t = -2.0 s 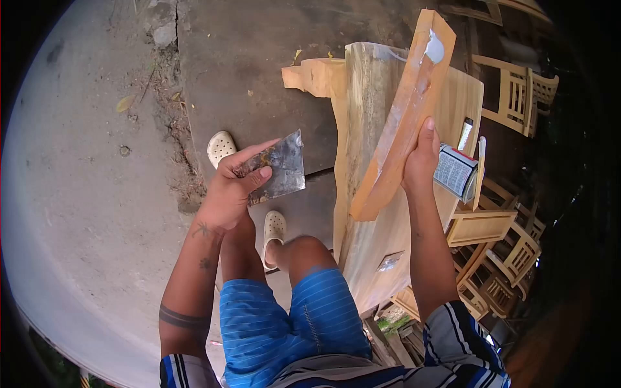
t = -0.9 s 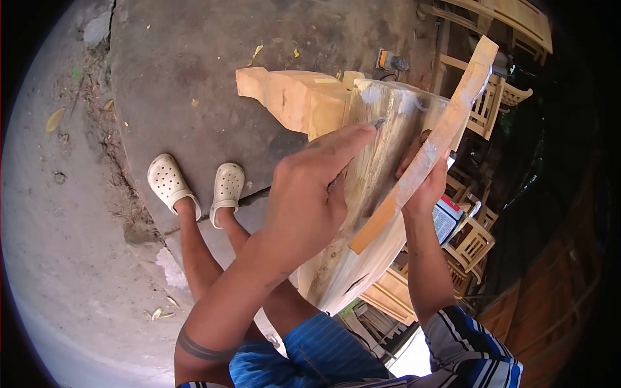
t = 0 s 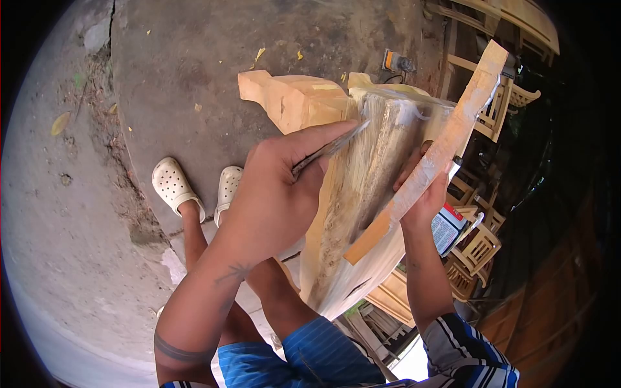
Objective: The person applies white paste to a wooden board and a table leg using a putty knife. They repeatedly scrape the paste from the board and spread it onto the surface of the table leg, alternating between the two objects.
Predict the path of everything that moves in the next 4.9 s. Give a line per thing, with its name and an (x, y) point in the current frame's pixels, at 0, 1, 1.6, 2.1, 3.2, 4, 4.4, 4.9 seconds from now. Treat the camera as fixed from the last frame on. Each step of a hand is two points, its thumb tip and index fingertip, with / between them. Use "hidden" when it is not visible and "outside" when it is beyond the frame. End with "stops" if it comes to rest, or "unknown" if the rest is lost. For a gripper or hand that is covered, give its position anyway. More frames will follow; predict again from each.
metal putty scraper: (330, 148) (346, 168) (324, 171) (330, 133) (315, 133) (304, 167) (386, 235) (321, 282)
wooden board with paste: (437, 155) (437, 152) (435, 151) (437, 152) (440, 153) (440, 162) (426, 164) (388, 198)
left hand: (323, 166)/(354, 130) (334, 173)/(363, 133) (321, 180)/(349, 134) (329, 145)/(341, 108) (300, 152)/(339, 111) (302, 186)/(312, 146) (379, 302)/(444, 299) (282, 343)/(371, 295)
right hand: (449, 161)/(420, 147) (447, 164)/(417, 148) (446, 164)/(414, 147) (443, 167)/(414, 150) (448, 168)/(419, 149) (447, 164)/(421, 149) (454, 200)/(408, 177) (419, 228)/(403, 209)

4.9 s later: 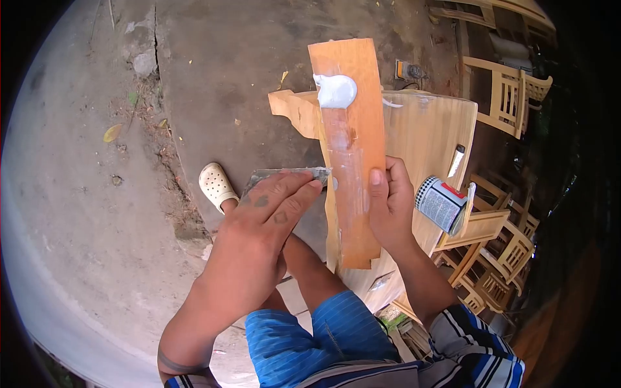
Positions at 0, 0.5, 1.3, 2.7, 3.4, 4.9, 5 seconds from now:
metal putty scraper: (289, 176) (297, 170) (339, 153) (316, 149) (309, 145) (299, 136) (305, 134)
wooden board with paste: (351, 153) (382, 153) (413, 147) (415, 154) (413, 153) (417, 156) (419, 156)
left hand: (271, 228)/(317, 184) (284, 196)/(306, 150) (335, 176)/(339, 133) (299, 165)/(330, 133) (298, 167)/(322, 129) (291, 156)/(313, 127) (294, 152)/(315, 121)
right hand: (374, 169)/(369, 163) (400, 162)/(384, 156) (412, 167)/(397, 154) (412, 174)/(397, 161) (416, 169)/(396, 158) (412, 172)/(399, 162) (412, 172)/(398, 162)

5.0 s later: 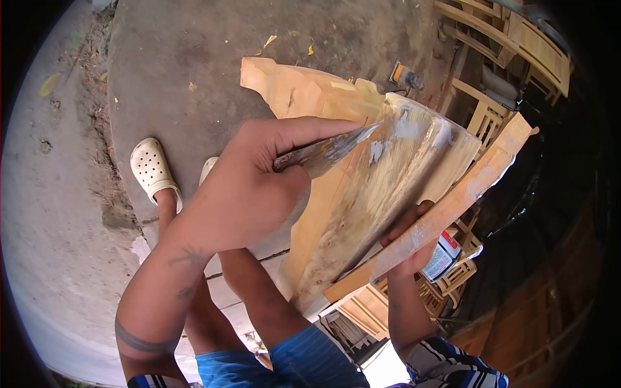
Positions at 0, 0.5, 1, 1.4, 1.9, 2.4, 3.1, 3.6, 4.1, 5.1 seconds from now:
metal putty scraper: (325, 152) (397, 335) hidden hidden outside outside outside outside hidden outside
wooden board with paste: (446, 209) (432, 214) (447, 314) (378, 352) (389, 362) outside outside outside outside outside
left hand: (295, 180)/(349, 132) (371, 348)/(462, 299) unknown
right hand: (433, 226)/(417, 207) (457, 235)/(428, 212) (462, 343)/(439, 313) (426, 347)/(379, 326) (425, 346)/(387, 355) outside/(382, 368) outside outside outside outside

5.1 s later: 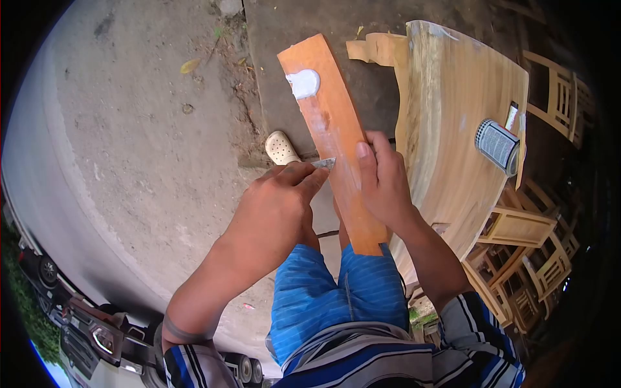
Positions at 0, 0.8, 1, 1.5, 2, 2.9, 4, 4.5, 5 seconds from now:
metal putty scraper: (309, 165) (361, 180) (379, 143) (388, 90) (393, 86) (384, 66) (391, 66) (396, 66) (407, 81)
wooden board with paste: (336, 144) (464, 120) (464, 112) (463, 103) stops
left hand: (291, 203)/(328, 168) (349, 174)/(361, 160) (372, 149)/(375, 131) (387, 101)/(393, 80) (391, 92)/(397, 72) (378, 75)/(396, 56) (381, 77)/(403, 62) (386, 77)/(407, 60) (393, 91)/(412, 68)
right hand: (360, 144)/(360, 144) (478, 115)/(461, 111) (475, 107)/(457, 103) (471, 103)/(454, 99) (468, 102)/(452, 99) (470, 104)/(452, 100) stops

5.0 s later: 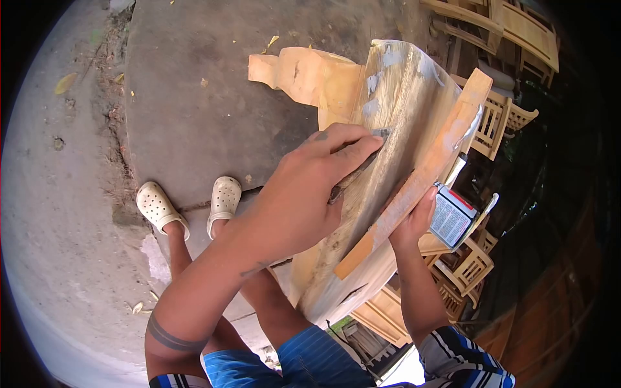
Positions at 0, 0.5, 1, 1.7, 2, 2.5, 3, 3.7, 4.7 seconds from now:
metal putty scraper: (359, 165) (345, 132) (329, 154) (276, 252) (304, 338) (274, 319) (317, 187) (339, 165) (330, 194)
wooden board with paste: (427, 175) (428, 177) (430, 178) (379, 259) (363, 254) (385, 219) (417, 171) (423, 168) (423, 167)
left hand: (325, 181)/(376, 138) (316, 143)/(375, 117) (302, 162)/(357, 147) (271, 304)/(311, 293) (276, 375)/(344, 347) (252, 344)/(290, 291) (298, 209)/(335, 157) (320, 212)/(366, 169) (303, 211)/(358, 169)
right hand: (433, 189)/(404, 172) (433, 190)/(405, 175) (436, 189)/(407, 175) (415, 257)/(377, 261) (390, 281)/(378, 260) (419, 233)/(387, 222) (437, 177)/(412, 163) (443, 183)/(409, 173) (434, 180)/(409, 161)

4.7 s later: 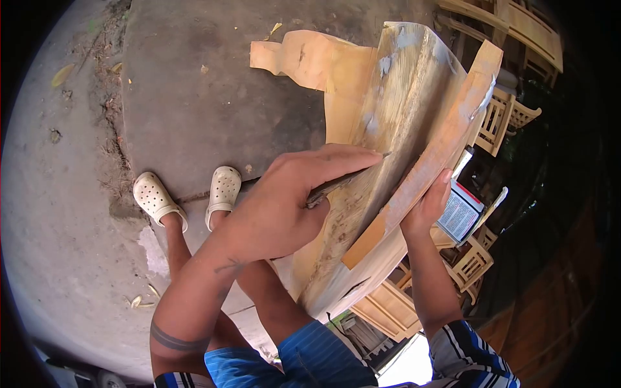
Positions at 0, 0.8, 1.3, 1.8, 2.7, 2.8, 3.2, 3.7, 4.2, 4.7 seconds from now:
metal putty scraper: (342, 180) (339, 140) (365, 170) (332, 120) (398, 233) (479, 237) (274, 310) (511, 355) outside outside
wooden board with paste: (435, 157) (435, 153) (433, 148) (433, 153) (426, 164) (430, 207) (448, 300) (434, 340) (445, 349) (459, 347)
left hand: (311, 200)/(372, 154) (314, 164)/(359, 113) (342, 183)/(383, 127) (302, 152)/(356, 106) (358, 257)/(456, 202) (418, 290)/(495, 270) (239, 333)/(299, 299) outside/(506, 354) outside/(505, 382) outside/(505, 372)
right hand: (446, 171)/(419, 150) (449, 172)/(422, 146) (451, 170)/(421, 143) (453, 170)/(421, 147) (449, 180)/(419, 174) (457, 216)/(423, 210) (457, 311)/(435, 301) (429, 351)/(427, 335) (453, 343)/(433, 340) (461, 344)/(449, 336)

